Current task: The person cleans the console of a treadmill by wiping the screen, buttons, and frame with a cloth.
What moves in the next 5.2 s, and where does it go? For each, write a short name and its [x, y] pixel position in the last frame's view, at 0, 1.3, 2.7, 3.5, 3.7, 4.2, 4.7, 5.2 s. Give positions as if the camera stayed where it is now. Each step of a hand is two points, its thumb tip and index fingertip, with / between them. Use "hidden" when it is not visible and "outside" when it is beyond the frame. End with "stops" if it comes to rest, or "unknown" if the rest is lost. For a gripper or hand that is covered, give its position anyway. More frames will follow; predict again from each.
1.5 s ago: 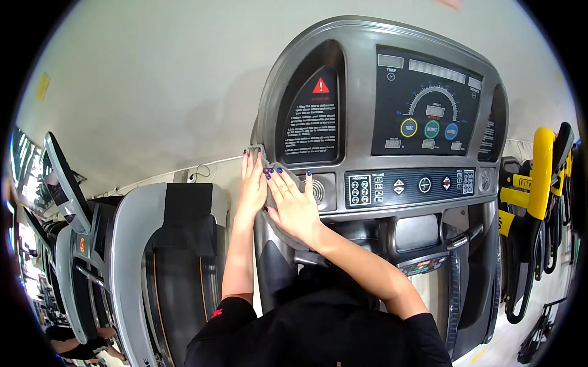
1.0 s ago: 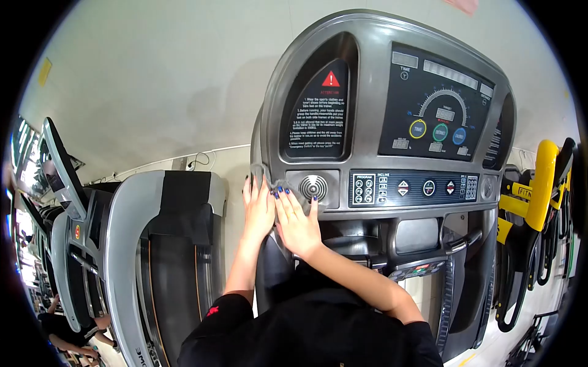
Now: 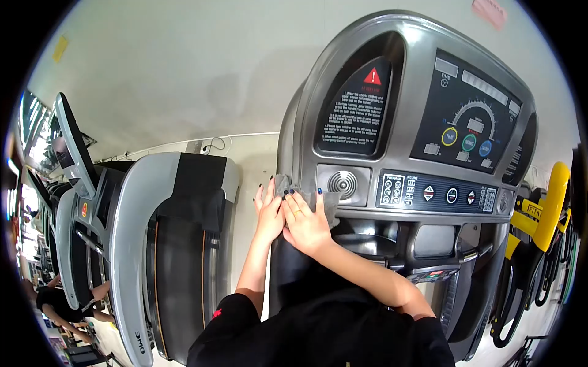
gray cleaning cloth: [298, 204] [325, 214] [343, 217] [369, 223] [377, 217] [390, 216] [394, 219] [368, 210]
left hand: [284, 204]/[285, 203] [321, 215]/[298, 183] [345, 235]/[349, 229] [365, 236]/[370, 228] [371, 235]/[379, 225] [381, 239]/[391, 231] [392, 249]/[407, 229] [355, 223]/[361, 215]
right hand: [288, 227]/[286, 201] [329, 246]/[333, 218] [357, 230]/[357, 226] [377, 228]/[378, 226] [384, 229]/[386, 220] [395, 231]/[396, 226] [394, 235]/[400, 221] [356, 246]/[366, 222]

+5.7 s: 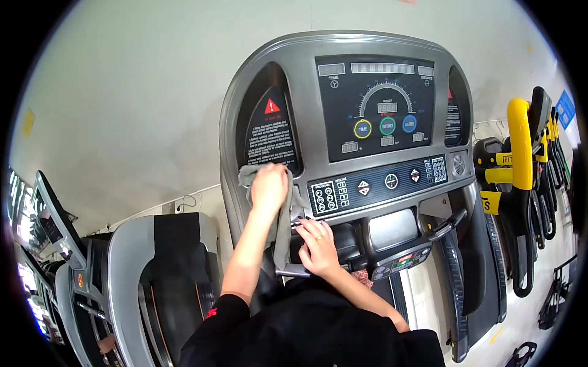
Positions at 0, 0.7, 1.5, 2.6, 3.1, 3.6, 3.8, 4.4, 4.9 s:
gray cleaning cloth: [278, 202] [280, 200] [279, 200] [278, 207] [265, 102] [242, 151] [245, 176] [264, 116] [249, 182]
left hand: [281, 172]/[282, 168] [283, 187]/[281, 173] [282, 188]/[277, 174] [272, 191]/[275, 180] [253, 67]/[257, 55] [237, 153]/[236, 140] [244, 184]/[243, 173] [253, 84]/[254, 75] [243, 181]/[245, 173]
right hand: [303, 248]/[298, 227] [302, 245]/[298, 225] [300, 239]/[297, 219] [288, 191]/[283, 177] [274, 69]/[270, 54] [248, 145]/[245, 137] [253, 175]/[251, 169] [271, 81]/[267, 72] [249, 174]/[250, 170]

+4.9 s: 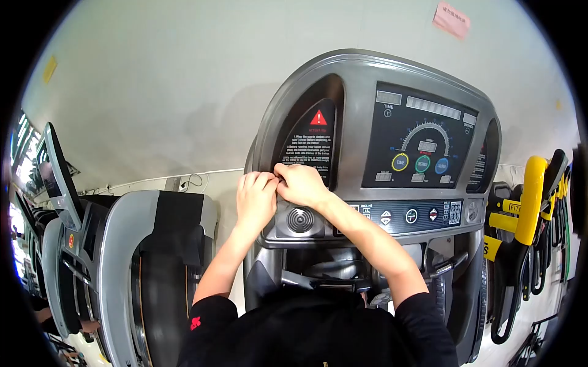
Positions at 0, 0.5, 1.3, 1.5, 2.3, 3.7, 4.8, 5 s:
gray cleaning cloth: [278, 191] [312, 192] [312, 192] [329, 194] [336, 157] [337, 162] [317, 171] [326, 175]
left hand: [273, 188]/[277, 181] [266, 185]/[273, 175] [272, 188]/[277, 178] [279, 196]/[284, 188] [306, 198]/[308, 189] [296, 176]/[294, 165] [305, 183]/[301, 174] [322, 192]/[324, 158]
right hand: [280, 182]/[282, 177] [320, 180]/[327, 167] [285, 195]/[292, 182] [304, 191]/[309, 183] [334, 135]/[329, 128] [342, 157]/[343, 158] [315, 195]/[316, 176] [308, 203]/[307, 193]

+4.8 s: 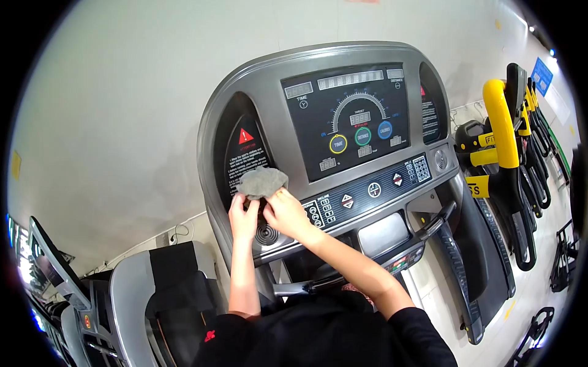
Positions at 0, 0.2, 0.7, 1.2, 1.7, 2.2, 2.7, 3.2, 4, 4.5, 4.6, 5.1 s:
gray cleaning cloth: [262, 183] [267, 184] [226, 147] [247, 159] [240, 120] [235, 120] [242, 134] [242, 113] [252, 114] [249, 180] [246, 175] [247, 165]
left hand: [257, 198]/[251, 191] [267, 201]/[255, 170] [213, 151]/[203, 139] [260, 162]/[257, 142] [252, 122]/[253, 101] [254, 105]/[250, 78] [262, 132]/[254, 104] [264, 83]/[248, 57] [269, 96]/[262, 65] [263, 186]/[259, 159] [263, 175]/[256, 148] [257, 147]/[247, 121]
right hand: [266, 206]/[260, 188] [263, 215]/[260, 206] [271, 221]/[266, 204] stops

